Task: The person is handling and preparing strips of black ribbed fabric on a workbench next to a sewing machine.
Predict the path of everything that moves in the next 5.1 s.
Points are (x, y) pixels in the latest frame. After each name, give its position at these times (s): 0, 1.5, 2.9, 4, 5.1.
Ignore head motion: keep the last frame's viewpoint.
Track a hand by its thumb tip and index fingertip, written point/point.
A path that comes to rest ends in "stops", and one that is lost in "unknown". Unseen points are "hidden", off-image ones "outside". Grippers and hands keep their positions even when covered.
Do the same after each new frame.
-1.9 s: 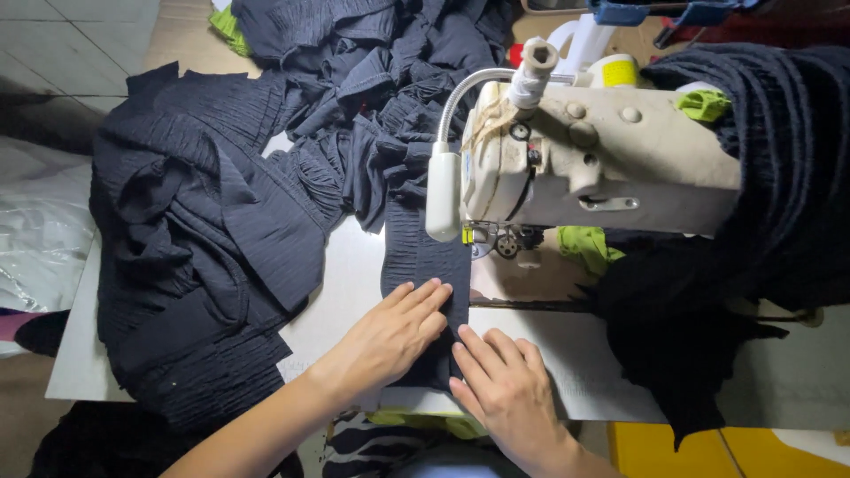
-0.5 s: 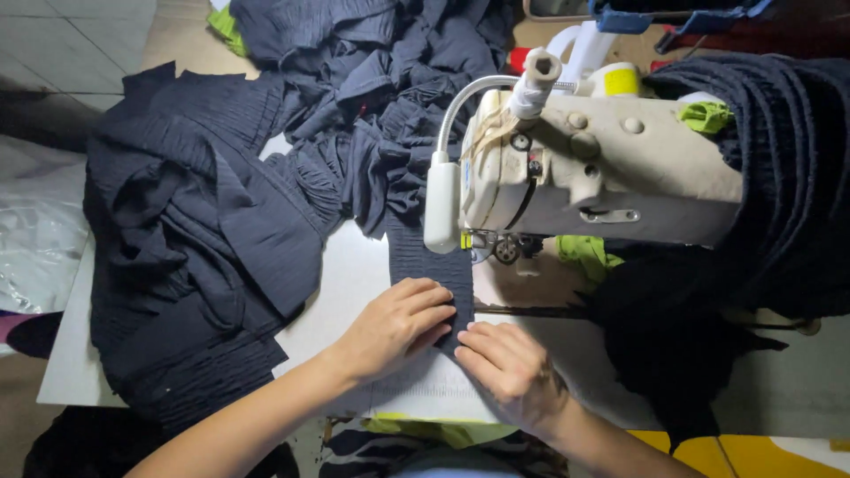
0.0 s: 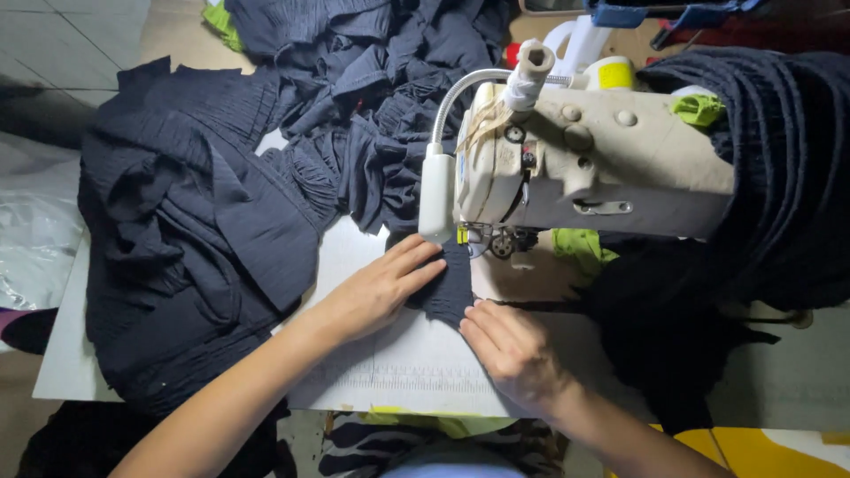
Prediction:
black ribbed fabric strip: (436, 263) (415, 213) (410, 200) stops
wide black ribbed fabric strip: hidden hidden (256, 336) (428, 391) (423, 353)
left hand: (403, 283)/(443, 262) (443, 181)/(438, 100) (325, 430)/(330, 420) (396, 332)/(393, 326) (438, 295)/(448, 276)
right hand: (469, 331)/(465, 325) (450, 310)/(461, 269) (378, 343)/(358, 355) outside (444, 349)/(447, 313)

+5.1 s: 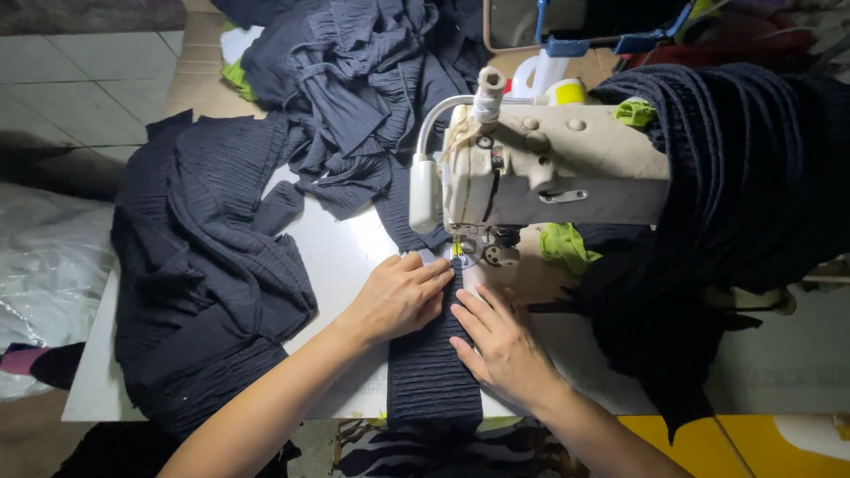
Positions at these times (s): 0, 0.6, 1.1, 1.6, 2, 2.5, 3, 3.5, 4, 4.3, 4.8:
wide black ribbed fabric strip: (433, 343) (434, 342) (444, 346) (405, 345) stops
narrow black ribbed fabric strip: hidden hidden (790, 317) (654, 317) (493, 388) (434, 439) (433, 361) (452, 351) (456, 348) stops
left hand: (443, 290)/(451, 272) (442, 275)/(454, 252) (453, 331)/(450, 289) (560, 444)/(545, 351) (404, 372)/(414, 364) (431, 385)/(479, 387) (431, 279)/(434, 239) (453, 253)/(459, 244) (447, 248)/(446, 239) (447, 246)/(444, 244) (451, 242)/(446, 217)
right hand: (452, 340)/(452, 307) (453, 333)/(460, 292) (791, 351)/(804, 329) (690, 388)/(623, 380) (555, 393)/(544, 376) (459, 454)/(454, 388) (447, 450)/(466, 423) (472, 469)/(455, 465) outside (477, 413)/(457, 386) (452, 322)/(456, 279)

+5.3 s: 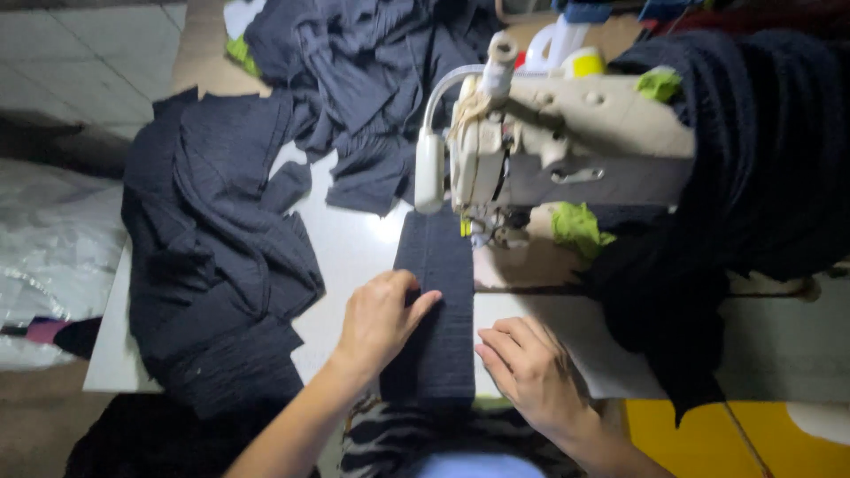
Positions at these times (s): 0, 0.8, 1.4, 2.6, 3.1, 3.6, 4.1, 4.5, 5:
wide black ribbed fabric strip: (413, 321) (402, 332) (399, 293) (402, 300) (400, 268) (396, 315) (398, 297) (392, 307) (388, 306)
narrow black ribbed fabric strip: (452, 321) (439, 331) (440, 296) (440, 300) (436, 268) (435, 312) (438, 298) (433, 308) (430, 308)
left hand: (433, 288)/(410, 296) (444, 296)/(455, 272) (440, 209)/(438, 190) (443, 236)/(448, 208) (437, 319)/(441, 304) (445, 426)/(443, 417) (454, 410)/(452, 403) (442, 448)/(449, 429) (430, 442)/(431, 429)
right hand: (477, 347)/(480, 337) (453, 369)/(457, 332) (452, 288)/(459, 257) (454, 318)/(456, 271) (495, 370)/(501, 371) (470, 446)/(466, 417) (469, 414)/(460, 413) (468, 429)/(473, 442) (457, 395)/(450, 402)

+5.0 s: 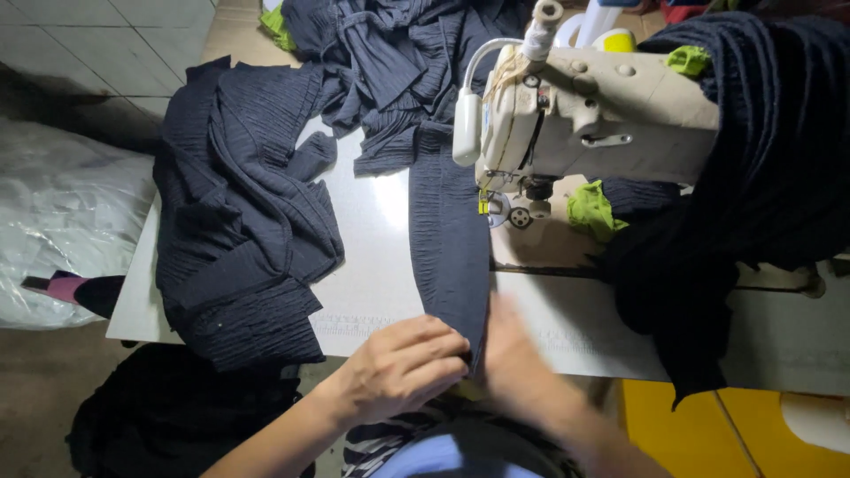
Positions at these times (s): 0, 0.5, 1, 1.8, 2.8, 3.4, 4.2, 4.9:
wide black ribbed fabric strip: (426, 246) (432, 231) (432, 226) (434, 221) (436, 200) (443, 200) (438, 168) (441, 174)
narrow black ribbed fabric strip: (466, 250) (471, 233) (472, 228) (472, 224) (468, 204) (477, 199) (466, 177) (463, 182)
left hand: (462, 373)/(461, 364) (472, 344)/(469, 343) (453, 301)/(448, 300) (463, 298)/(463, 288) (477, 275)/(464, 277) (478, 264)/(483, 251) (475, 191)/(469, 179) (281, 170)/(288, 151)
right hand: (483, 340)/(475, 348) (476, 326)/(478, 293) (474, 323)/(493, 315) (476, 324)/(485, 288) (491, 275)/(479, 244) (491, 291)/(480, 288) (493, 253)/(500, 237) (439, 312)/(435, 295)

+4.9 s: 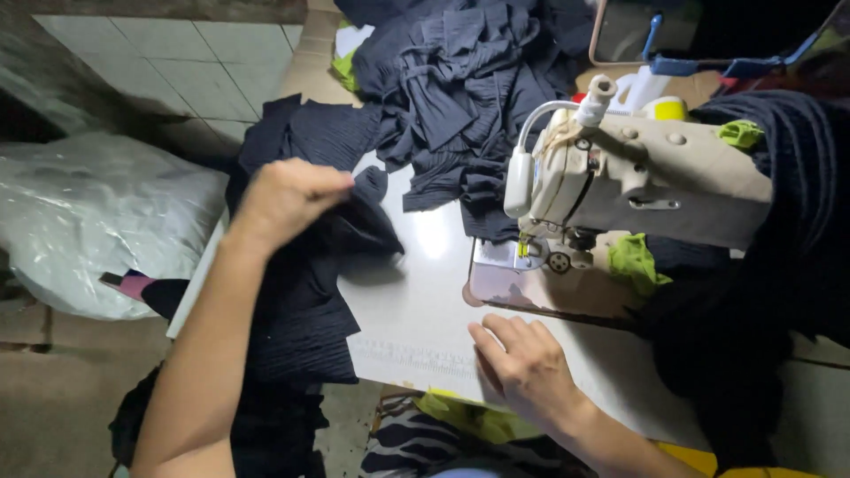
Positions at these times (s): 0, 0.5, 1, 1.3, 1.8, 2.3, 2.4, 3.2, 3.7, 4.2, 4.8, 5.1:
wide black ribbed fabric strip: (339, 228) (492, 393) (493, 347) (490, 329) (496, 313) (508, 332) stops
narrow black ribbed fabric strip: hidden hidden hidden hidden hidden hidden hidden (843, 287) (541, 423) (499, 382) (498, 359) (500, 352)
left hand: (342, 197)/(352, 181) (431, 361)/(421, 347) (481, 293)/(484, 290) (504, 283)/(512, 274) (510, 262)/(518, 246) (514, 315)/(516, 287) (514, 321)/(519, 290) (593, 408)/(632, 416) (539, 365)/(547, 349) (498, 296)/(510, 298) (521, 258)/(519, 251) (520, 251)/(515, 250)
right hand: (476, 345)/(473, 328) (570, 397)/(554, 398) unknown

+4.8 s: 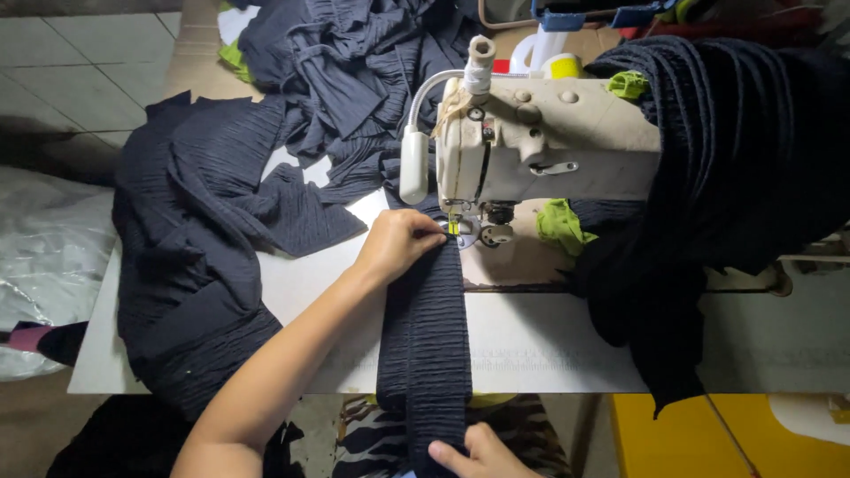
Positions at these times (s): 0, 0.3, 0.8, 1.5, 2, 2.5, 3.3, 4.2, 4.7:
wide black ribbed fabric strip: (397, 329) (397, 329) (403, 322) (405, 313) (408, 297) (396, 303) (388, 271) (393, 302) (385, 272)
narrow black ribbed fabric strip: (437, 345) (439, 337) (446, 328) (441, 310) (444, 288) (435, 298) (424, 270) (430, 302) (421, 273)
left hand: (446, 239)/(444, 232) (444, 231)/(440, 231) (447, 232)/(434, 213) (425, 261)/(428, 257) (449, 296)/(436, 308) (440, 233)/(443, 200) (434, 316)/(422, 322) (432, 237)/(437, 210) (422, 346)/(423, 335)
right hand: (429, 445)/(430, 453) (436, 449)/(441, 446) (447, 309)/(451, 269) (457, 329)/(466, 318) (450, 358)/(459, 303) (444, 317)/(453, 263) (445, 368)/(450, 343) (442, 307)/(445, 271) (474, 362)/(482, 366)

